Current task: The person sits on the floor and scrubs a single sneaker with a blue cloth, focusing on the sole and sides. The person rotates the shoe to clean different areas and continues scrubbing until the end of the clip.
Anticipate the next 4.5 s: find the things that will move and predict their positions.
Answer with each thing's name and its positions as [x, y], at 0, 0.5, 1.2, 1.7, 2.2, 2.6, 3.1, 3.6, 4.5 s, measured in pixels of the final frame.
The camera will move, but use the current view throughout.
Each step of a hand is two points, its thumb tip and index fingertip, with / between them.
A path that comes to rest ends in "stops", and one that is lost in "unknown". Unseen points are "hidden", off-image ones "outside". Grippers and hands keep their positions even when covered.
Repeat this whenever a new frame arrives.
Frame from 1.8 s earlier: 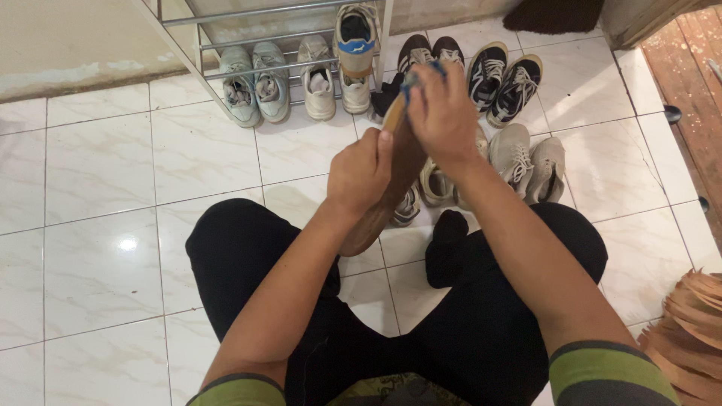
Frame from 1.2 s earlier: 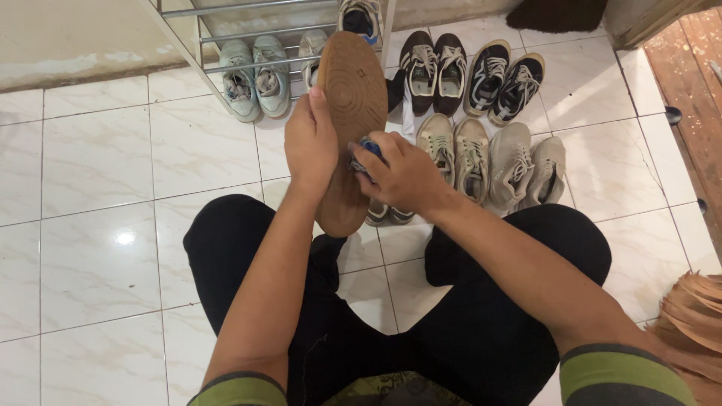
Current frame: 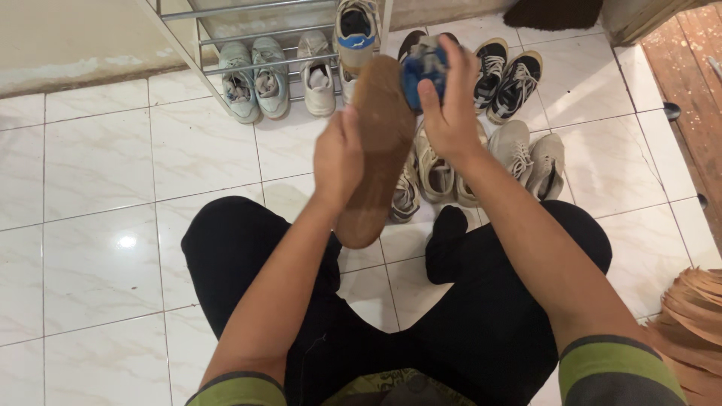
sneaker with brown rubber sole: [378, 151] [350, 133] [380, 161] [382, 164] [372, 168] [401, 172] [377, 176] [395, 172] [385, 166]
blue and grey cloth: [422, 77] [359, 151] [398, 106] [389, 113] [377, 127] [422, 83] [384, 123] [417, 92] [399, 103]
left hand: [348, 110]/[356, 118] [315, 97]/[329, 113] [364, 116]/[364, 135] [364, 118]/[366, 129] [358, 117]/[360, 131] [392, 135]/[385, 145] [367, 125]/[365, 140] [389, 133]/[379, 148] [379, 121]/[368, 138]
right hand: [422, 85]/[439, 45] [357, 173]/[349, 144] [391, 121]/[398, 91] [389, 123]/[396, 97] [375, 142]/[381, 119] [427, 80]/[432, 63] [375, 138]/[378, 113] [415, 103]/[419, 82] [394, 121]/[406, 89]

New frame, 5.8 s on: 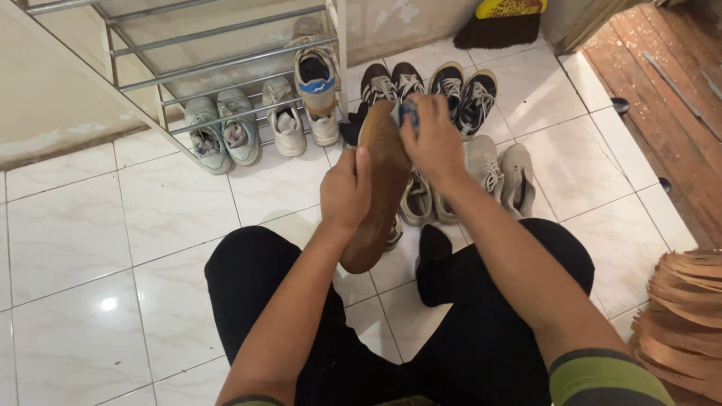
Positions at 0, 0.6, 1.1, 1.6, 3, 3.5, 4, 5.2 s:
sneaker with brown rubber sole: [381, 186] [350, 173] [366, 183] [369, 181] [359, 187] [396, 193] [382, 197] [374, 176]
blue and grey cloth: [408, 115] [357, 167] [385, 131] [388, 127] [361, 154] [415, 105] [383, 127] [386, 115]
left hand: [363, 151]/[362, 164] [319, 134]/[328, 144] [345, 145]/[347, 155] [343, 144]/[348, 154] [338, 144]/[346, 156] [389, 162]/[384, 173] [369, 151]/[367, 166] [346, 140]/[354, 147]
right hand: [404, 118]/[410, 97] [357, 182]/[358, 159] [381, 144]/[389, 121] [384, 134]/[393, 111] [356, 173]/[356, 149] [411, 103]/[417, 86] [380, 130]/[387, 110] [390, 121]/[395, 99]

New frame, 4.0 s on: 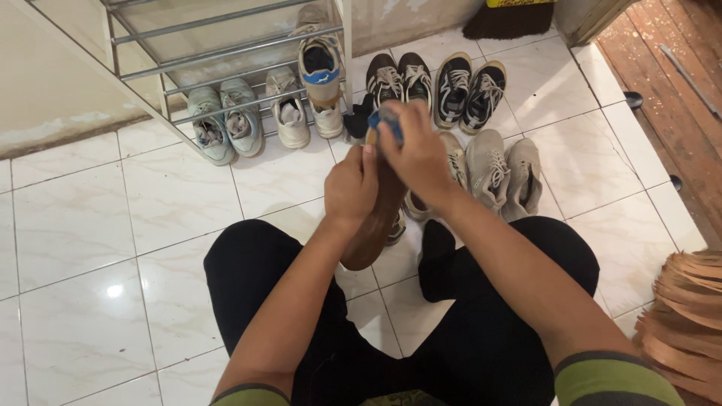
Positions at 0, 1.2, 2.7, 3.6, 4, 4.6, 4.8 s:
sneaker with brown rubber sole: [382, 194] [374, 173] [311, 148] [336, 155] [331, 162] [334, 141] [319, 136]
blue and grey cloth: [385, 123] [388, 110] [356, 226] [346, 200] [359, 186] [346, 204] [356, 238]
left hand: [370, 147]/[368, 162] [347, 136]/[355, 143] [260, 132]/[280, 134] [305, 139]/[314, 153] [298, 143]/[307, 158] [302, 129]/[309, 140] [279, 123]/[290, 131]
right hand: [382, 126]/[389, 105] [392, 117]/[398, 95] [373, 243]/[356, 227] [353, 222]/[343, 200] [363, 197]/[357, 173] [361, 227]/[346, 205] [372, 258]/[357, 238]

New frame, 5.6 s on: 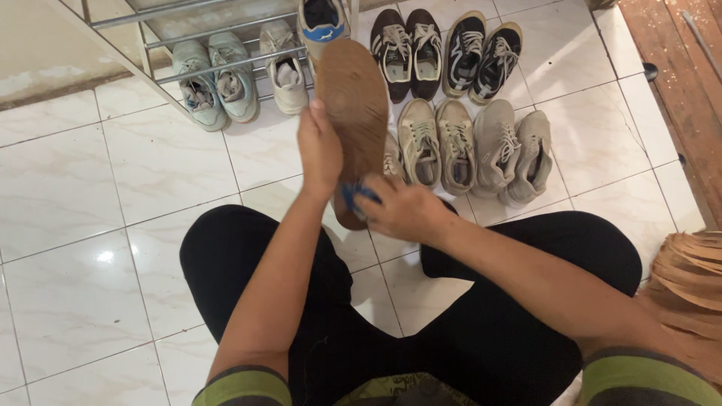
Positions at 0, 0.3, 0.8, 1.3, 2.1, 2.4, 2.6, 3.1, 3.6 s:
sneaker with brown rubber sole: [355, 133] [337, 128] [350, 143] [335, 134] [315, 126] [364, 153] [370, 162] [318, 133] [344, 138]
blue and grey cloth: [358, 196] [361, 191] [366, 152] [363, 146] [343, 221] [410, 80] [375, 110] [344, 217] [373, 125]
left hand: [317, 103]/[330, 114] [291, 98]/[309, 100] [312, 110]/[326, 122] [294, 109]/[307, 118] [266, 105]/[283, 112] [332, 125]/[333, 124] [341, 126]/[345, 131] [272, 107]/[284, 117] [321, 120]/[320, 126]
right hand: [371, 222]/[360, 195] [375, 208]/[367, 187] [375, 181]/[370, 149] [366, 169]/[377, 119] [350, 241]/[347, 219] [397, 98]/[413, 71] [375, 138]/[379, 110] [368, 244]/[349, 219] [364, 151]/[378, 99]

